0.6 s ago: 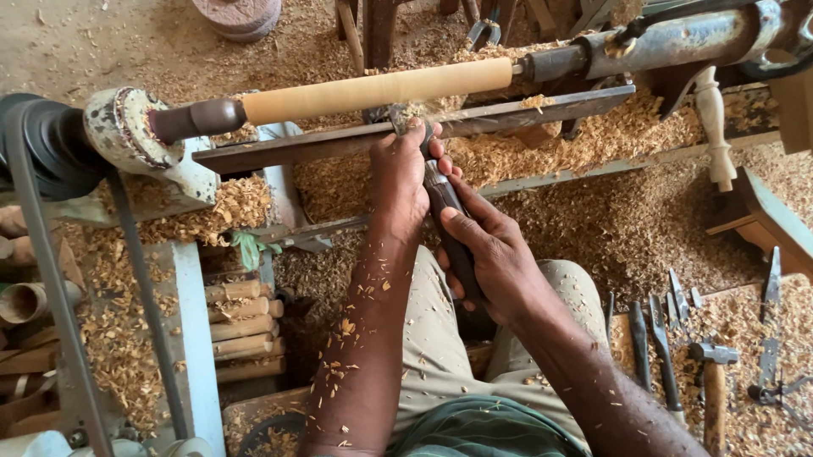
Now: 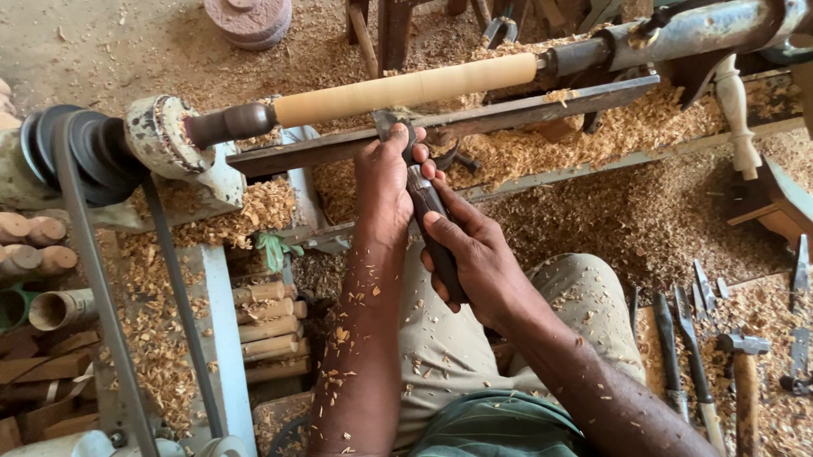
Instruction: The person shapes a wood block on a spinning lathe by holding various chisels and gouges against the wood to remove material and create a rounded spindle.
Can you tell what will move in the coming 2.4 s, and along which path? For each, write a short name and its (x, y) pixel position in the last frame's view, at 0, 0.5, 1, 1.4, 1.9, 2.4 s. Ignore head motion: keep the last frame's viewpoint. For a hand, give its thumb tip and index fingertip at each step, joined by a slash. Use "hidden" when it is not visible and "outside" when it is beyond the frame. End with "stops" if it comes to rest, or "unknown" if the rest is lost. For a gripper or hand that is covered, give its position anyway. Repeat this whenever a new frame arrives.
wide chisel with dark wooden handle: (426, 206) (393, 211) (364, 216) (345, 219) (324, 225) (348, 221)
left hand: (399, 124)/(419, 135) (370, 130)/(389, 140) (340, 134)/(363, 143) (322, 138)/(344, 146) (305, 142)/(326, 149) (328, 139)/(349, 148)
right hand: (432, 217)/(433, 174) (393, 226)/(400, 182) (360, 231)/(370, 189) (337, 237)/(349, 193) (313, 242)/(328, 195) (339, 238)/(352, 191)

